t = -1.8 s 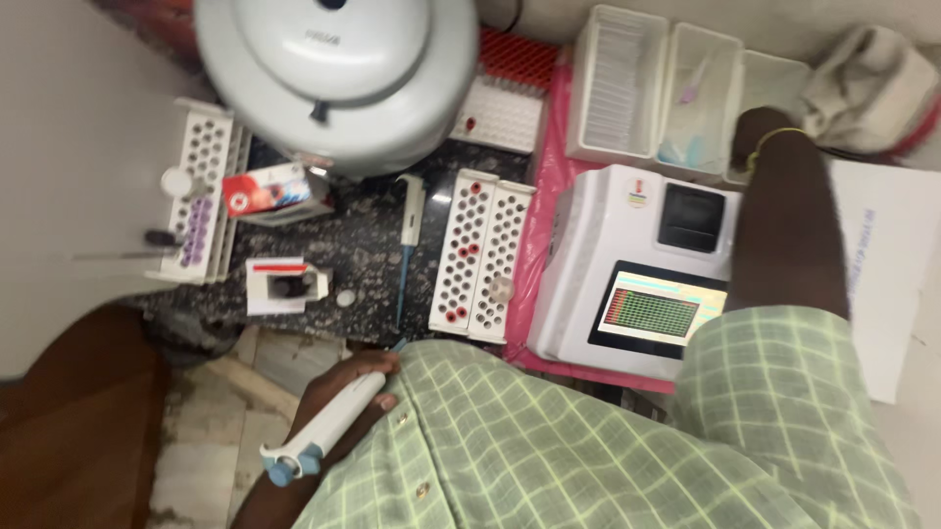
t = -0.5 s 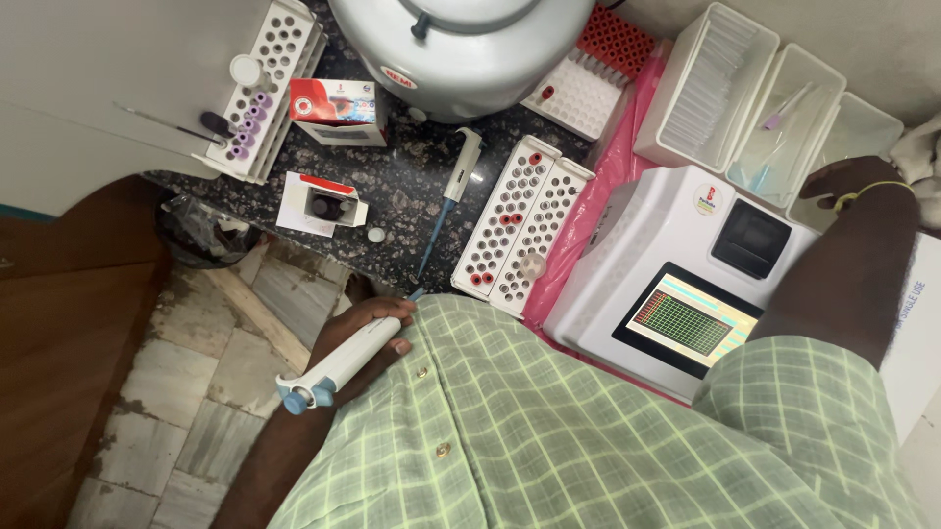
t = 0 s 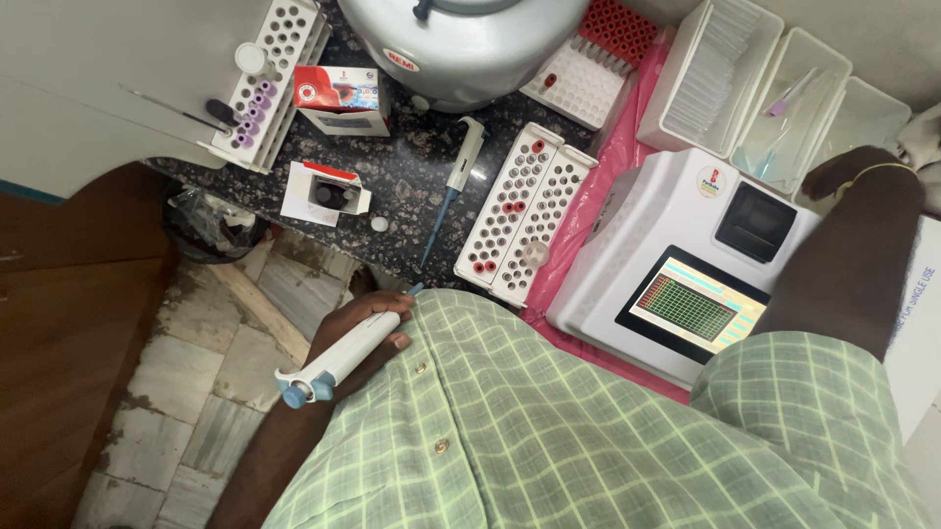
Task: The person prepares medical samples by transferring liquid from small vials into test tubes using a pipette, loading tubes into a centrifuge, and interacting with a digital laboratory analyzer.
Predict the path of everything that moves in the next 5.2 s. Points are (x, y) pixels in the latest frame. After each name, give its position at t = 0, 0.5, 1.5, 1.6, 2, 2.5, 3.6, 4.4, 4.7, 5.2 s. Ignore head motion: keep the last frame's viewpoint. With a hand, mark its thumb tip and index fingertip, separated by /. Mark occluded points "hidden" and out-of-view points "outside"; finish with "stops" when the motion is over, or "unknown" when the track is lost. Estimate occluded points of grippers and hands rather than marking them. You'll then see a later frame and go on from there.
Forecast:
white and blue micropipette: (348, 351) (340, 359) (331, 368) (328, 368) (283, 331) (203, 282) (199, 247) (235, 267) (221, 258) (229, 274)
clear pipette tip: hidden hidden hidden hidden hidden hidden (420, 293) (403, 285) (396, 278) (398, 289)
left hand: (409, 338)/(405, 311) (398, 347)/(394, 316) (390, 353)/(384, 327) (389, 354)/(382, 329) (346, 329)/(345, 301) (272, 301)/(274, 272) (252, 264)/(290, 250) (294, 289)/(316, 272) (287, 277)/(308, 256) (301, 305)/(324, 286)
right hand: (822, 179)/(817, 173) (829, 195)/(826, 191) (838, 176)/(837, 176) (850, 162)/(850, 163) (678, 201)/(682, 202) (558, 252)/(563, 259) (426, 304)/(429, 297) (419, 294)/(418, 288) (402, 288)/(411, 276) (402, 293)/(408, 292)

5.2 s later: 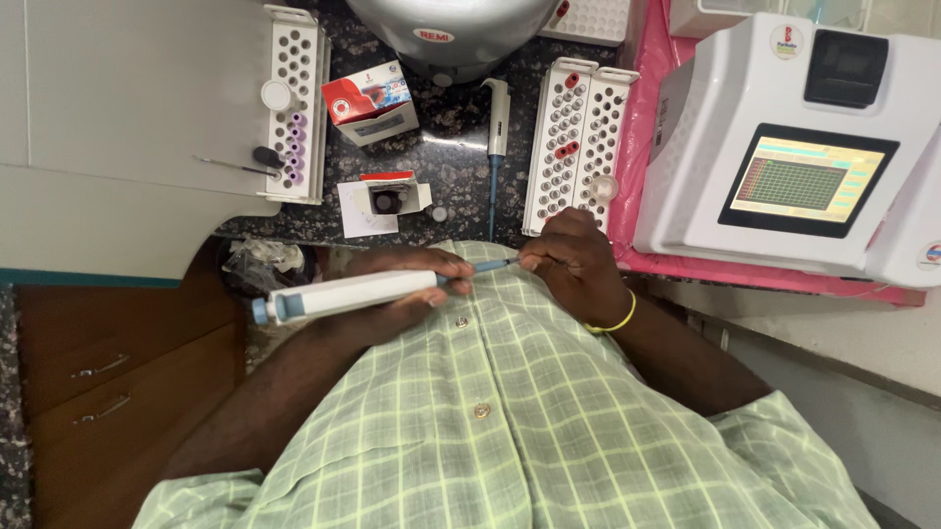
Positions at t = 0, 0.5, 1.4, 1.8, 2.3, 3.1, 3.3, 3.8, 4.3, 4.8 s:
white and blue micropipette: (372, 289) (400, 242) (337, 224) (330, 220) (292, 194) (382, 174) (401, 171) (301, 202) (299, 268) (356, 250)
clear pipette tip: (516, 260) (512, 270) (474, 240) (475, 233) (475, 227) (488, 223) (486, 217) (363, 277) (237, 337) hidden
left hand: (446, 298)/(459, 274) (442, 287)/(455, 263) (374, 250)/(394, 231) (379, 253)/(393, 233) (383, 245)/(397, 230) (411, 238)/(420, 226) (414, 239)/(420, 221) (373, 235)/(338, 223) (324, 305)/(313, 280) (387, 273)/(394, 252)
right hand: (521, 262)/(527, 259) (524, 275)/(523, 267) (601, 219)/(608, 214) (608, 185)/(623, 197) (615, 121)/(636, 131) outside outside (615, 141)/(616, 123) (603, 209)/(610, 210) (470, 188)/(483, 184)

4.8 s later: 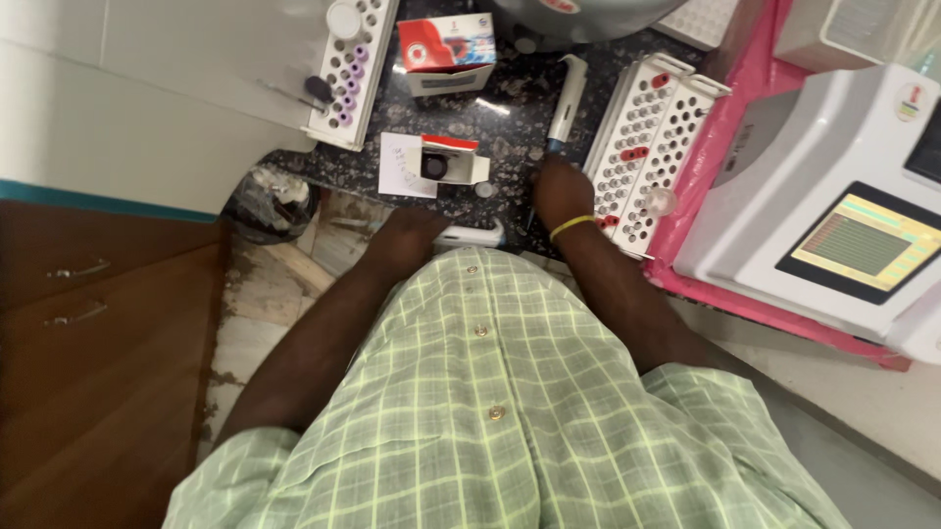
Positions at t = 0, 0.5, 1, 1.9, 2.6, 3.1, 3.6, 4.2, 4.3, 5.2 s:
white and blue micropipette: (459, 235) (462, 212) (468, 200) (444, 202) stops
clear pipette tip: hidden hidden hidden hidden (621, 286) (607, 228) (641, 207) outside outside hidden
left hand: (436, 244)/(449, 224) (452, 220)/(465, 202) (456, 209)/(471, 189) (370, 287)/(351, 272) (485, 153)/(477, 118) outside outside outside outside outside
right hand: (536, 172)/(549, 169) (530, 178)/(547, 190) (635, 184)/(638, 188) (735, 84)/(744, 86) (595, 326)/(579, 313) (613, 237)/(600, 216) (651, 229)/(640, 186) outside outside outside

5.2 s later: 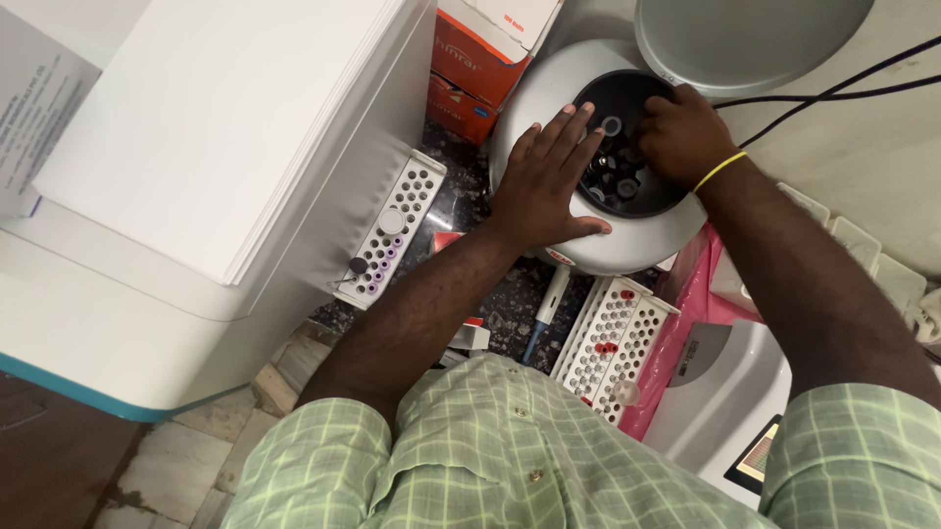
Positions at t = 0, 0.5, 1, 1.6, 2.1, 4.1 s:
clear test tube with sample: hidden hidden (675, 139) (642, 291) (717, 203) hidden
clear pipette tip: hidden hidden hidden hidden (830, 382) (560, 365)
left hand: (609, 235)/(598, 131) (608, 235)/(598, 133) (607, 241)/(605, 132) (617, 288)/(647, 273) (702, 212)/(732, 189) unknown
right hand: (647, 150)/(650, 150) (675, 126)/(672, 120) (710, 109)/(712, 121) (695, 283)/(677, 291) (795, 366)/(793, 364) (571, 368)/(570, 368)

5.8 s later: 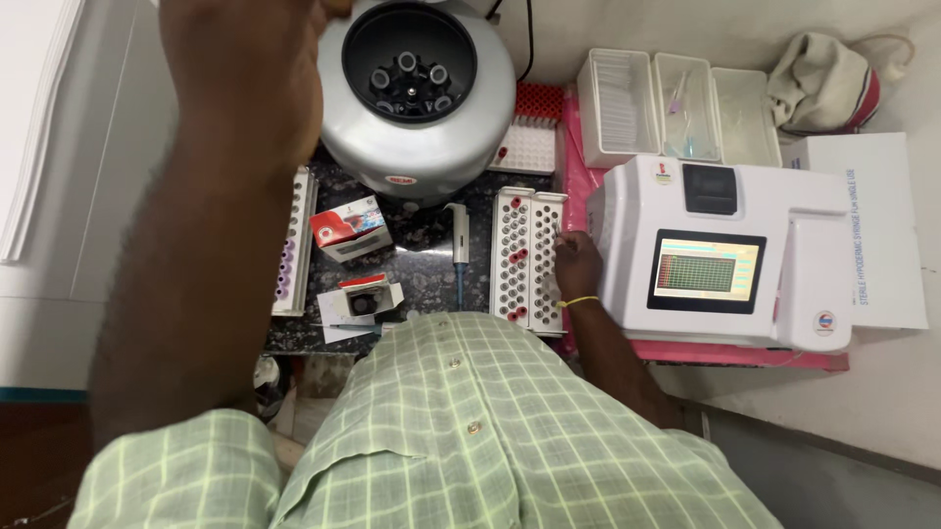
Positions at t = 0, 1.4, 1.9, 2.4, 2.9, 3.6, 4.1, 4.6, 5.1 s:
white and blue micropipette: (370, 328) (370, 328) (370, 328) (370, 328) (427, 366) (583, 347) (452, 182) (390, 182) (377, 200)
clear pipette tip: hidden (314, 335) (314, 335) (314, 335) (287, 393) (303, 489) (298, 392) (302, 381) (302, 393)
clear test tube with sample: hidden (249, 294) (175, 431) (61, 487) (144, 440) (325, 339) (330, 333) (349, 320) (354, 327)
left hand: outside (232, 311)/(267, 284) (153, 470)/(190, 435) (43, 520)/(101, 478) (130, 464)/(175, 437) (307, 345)/(337, 316) (315, 338)/(338, 312) (335, 327)/(361, 300) (342, 317)/(360, 286)
right hand: (558, 242)/(563, 236) (463, 307)/(485, 302) (420, 347)/(419, 330) (433, 348)/(431, 328) (462, 382)/(458, 351) (749, 323)/(726, 271) (655, 143)/(535, 122) (576, 65)/(409, 129) (529, 66)/(367, 168)

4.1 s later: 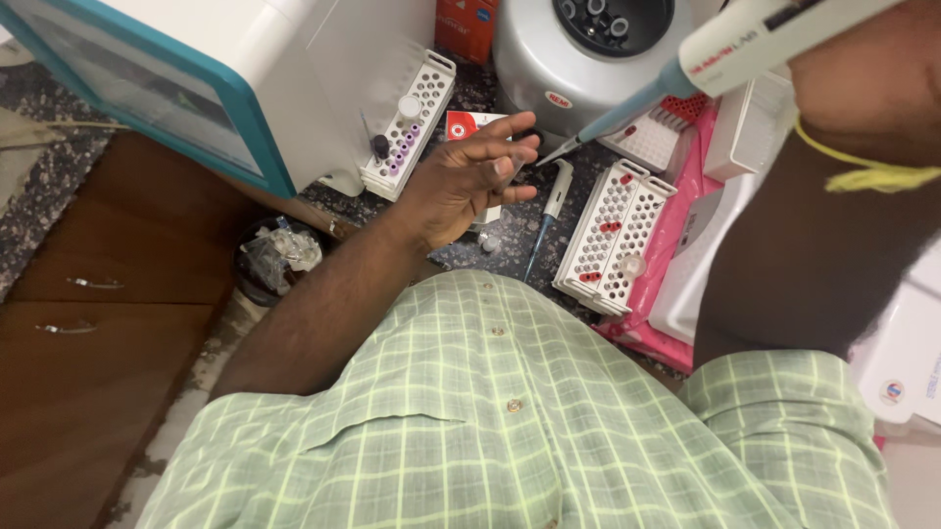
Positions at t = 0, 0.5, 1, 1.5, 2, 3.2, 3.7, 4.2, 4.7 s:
white and blue micropipette: (743, 44) (667, 37) (627, 59) (626, 66) (626, 70) (793, 72) (909, 325) (921, 423) (924, 405)
clear pipette tip: (556, 153) (533, 163) (513, 182) (514, 184) (513, 187) (609, 168) (810, 263) (847, 317) (860, 309)
clear test tube with sample: (515, 168) (520, 172) (516, 184) (517, 188) (516, 190) (559, 211) (625, 219) (644, 236) (651, 239)
left hand: (506, 163)/(526, 155) (512, 169)/(533, 162) (517, 166)/(536, 152) (521, 172)/(543, 154) (523, 169)/(545, 153) (556, 206)/(570, 210) (630, 224)/(630, 211) (650, 242)/(654, 231) (647, 243)/(658, 238)
right hand: outside outside outside outside/(682, 37) outside/(675, 40) outside/(881, 68) outside outside outside

